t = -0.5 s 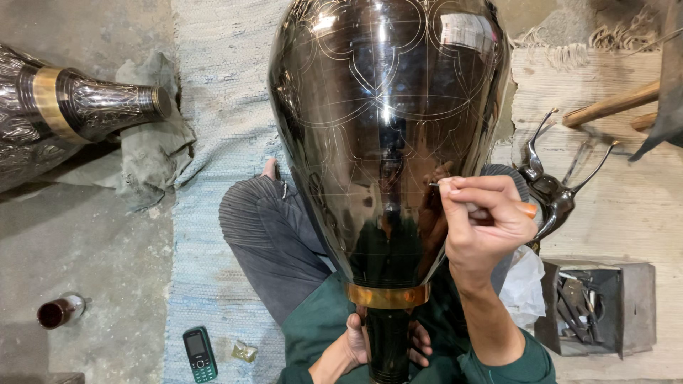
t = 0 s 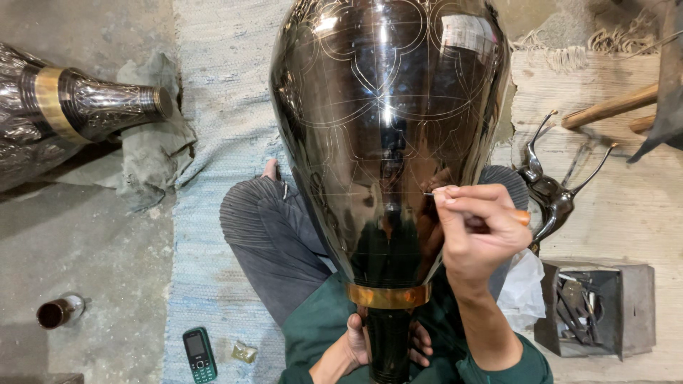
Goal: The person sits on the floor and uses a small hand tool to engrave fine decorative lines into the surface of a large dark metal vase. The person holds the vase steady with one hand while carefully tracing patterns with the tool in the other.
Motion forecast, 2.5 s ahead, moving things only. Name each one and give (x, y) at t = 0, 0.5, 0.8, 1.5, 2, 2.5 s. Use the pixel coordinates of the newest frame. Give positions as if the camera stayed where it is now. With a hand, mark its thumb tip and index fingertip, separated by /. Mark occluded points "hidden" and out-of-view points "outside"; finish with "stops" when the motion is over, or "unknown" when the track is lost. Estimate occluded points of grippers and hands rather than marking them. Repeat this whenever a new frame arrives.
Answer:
large dark metal vase with brass band and fine line pattern: (390, 160) (395, 159) (391, 160) (392, 159) (390, 161) (375, 160)
small engraving tool with orange handle: (481, 206) (485, 164) (473, 163) (481, 177) (549, 80) (507, 11)
left hand: (354, 316)/(424, 314) (353, 315)/(422, 311) (351, 316)/(421, 311) (350, 316)/(417, 311) (379, 335)/(372, 285) (359, 333)/(378, 299)
right hand: (441, 195)/(449, 201) (436, 157)/(444, 162) (423, 155)/(431, 163) (437, 173)/(448, 179) (535, 78)/(525, 75) (485, 7)/(484, 43)

